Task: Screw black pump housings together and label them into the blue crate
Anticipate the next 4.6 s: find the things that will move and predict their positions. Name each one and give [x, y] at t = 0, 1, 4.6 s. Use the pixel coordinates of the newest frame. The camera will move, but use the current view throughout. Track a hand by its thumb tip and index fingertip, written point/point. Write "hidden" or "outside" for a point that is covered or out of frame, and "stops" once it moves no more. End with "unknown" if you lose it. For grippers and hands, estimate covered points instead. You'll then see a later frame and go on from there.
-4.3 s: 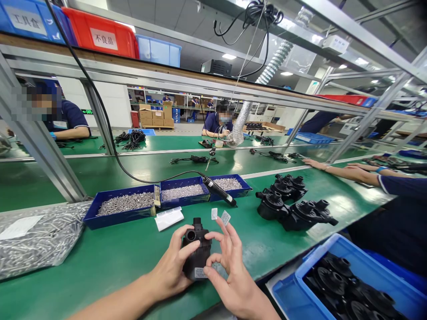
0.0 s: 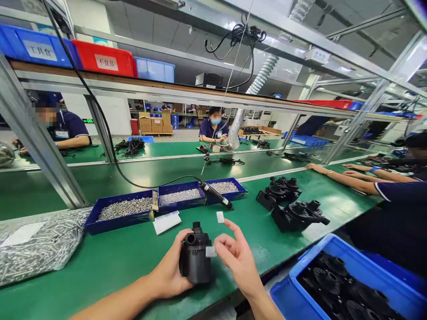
black pump housing: [294, 218] [294, 218] [188, 256]
small silver label: [220, 217] [217, 234] hidden
small silver label: [211, 252] [201, 277] hidden
left hand: [202, 284]/[195, 233] [202, 281]/[196, 235] [193, 269]/[195, 234]
right hand: [218, 239]/[221, 221] [208, 271]/[218, 240] [208, 259]/[210, 251]

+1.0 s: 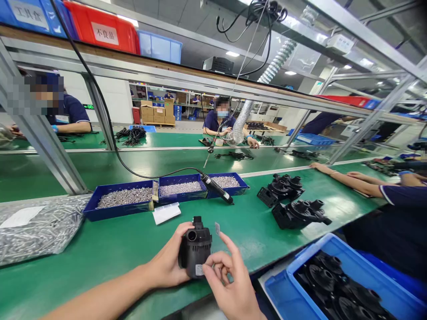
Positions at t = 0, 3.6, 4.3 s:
black pump housing: [294, 216] [186, 247] [190, 247]
small silver label: [218, 228] hidden [193, 268]
left hand: [200, 272]/[196, 228] [192, 261]/[195, 226] [189, 255]/[197, 232]
right hand: [207, 264]/[218, 235] [208, 253]/[209, 244] [196, 259]/[201, 271]

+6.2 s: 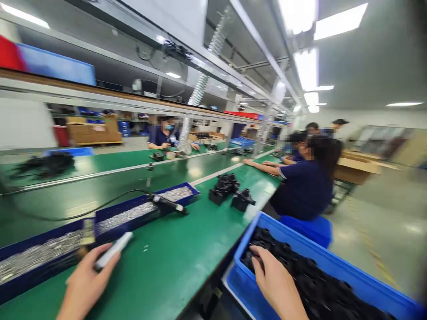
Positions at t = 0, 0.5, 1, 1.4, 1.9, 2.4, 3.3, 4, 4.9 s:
white label sheet: hidden [122, 247] [114, 257] [122, 259] [124, 262] [125, 257] [125, 260] [123, 263] [120, 264]
right hand: [254, 265]/[246, 256] [131, 242]/[128, 230] [134, 234]/[137, 227] [129, 245]/[133, 247] [130, 246]/[127, 248] [134, 241]/[129, 220] [126, 257]/[112, 243] [127, 255]/[118, 231] [157, 212]/[158, 196]

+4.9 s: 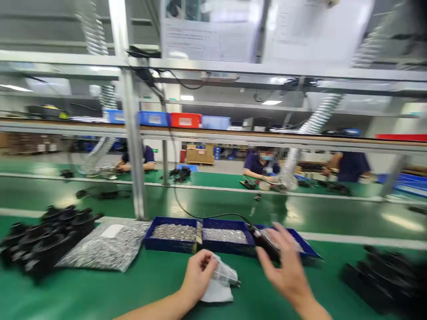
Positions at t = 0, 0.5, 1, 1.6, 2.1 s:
black pump housing: hidden hidden outside outside [235, 309]
white label sheet: [220, 279] [220, 267] [220, 269] [213, 261] [213, 261]
small silver label: hidden hidden hidden [270, 262] [288, 273]
small silver label: hidden hidden hidden [248, 291] [221, 249]
left hand: [221, 260]/[219, 262] [217, 263]/[218, 259] [212, 257]/[215, 256] outside/[247, 305] [236, 308]/[221, 252]

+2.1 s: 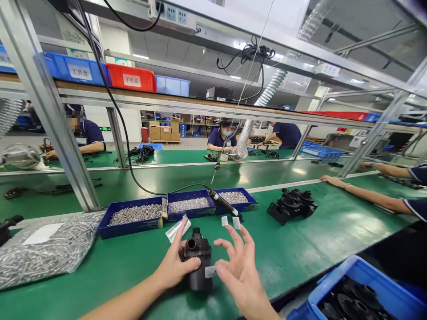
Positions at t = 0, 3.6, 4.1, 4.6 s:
black pump housing: [282, 209] [265, 246] [217, 275] [204, 276]
small silver label: [236, 222] [260, 201] [241, 245] [223, 230]
right hand: [223, 257]/[239, 227] [257, 230]/[268, 201] [249, 281]/[241, 251] [228, 245]/[225, 234]

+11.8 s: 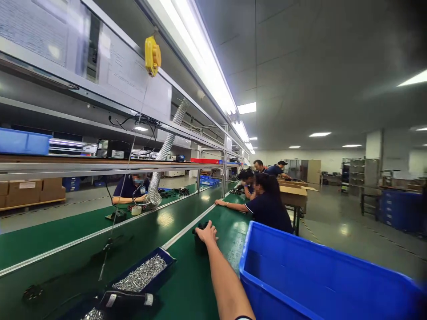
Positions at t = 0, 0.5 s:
right hand: [194, 226]/[199, 223] [181, 310]/[187, 255]

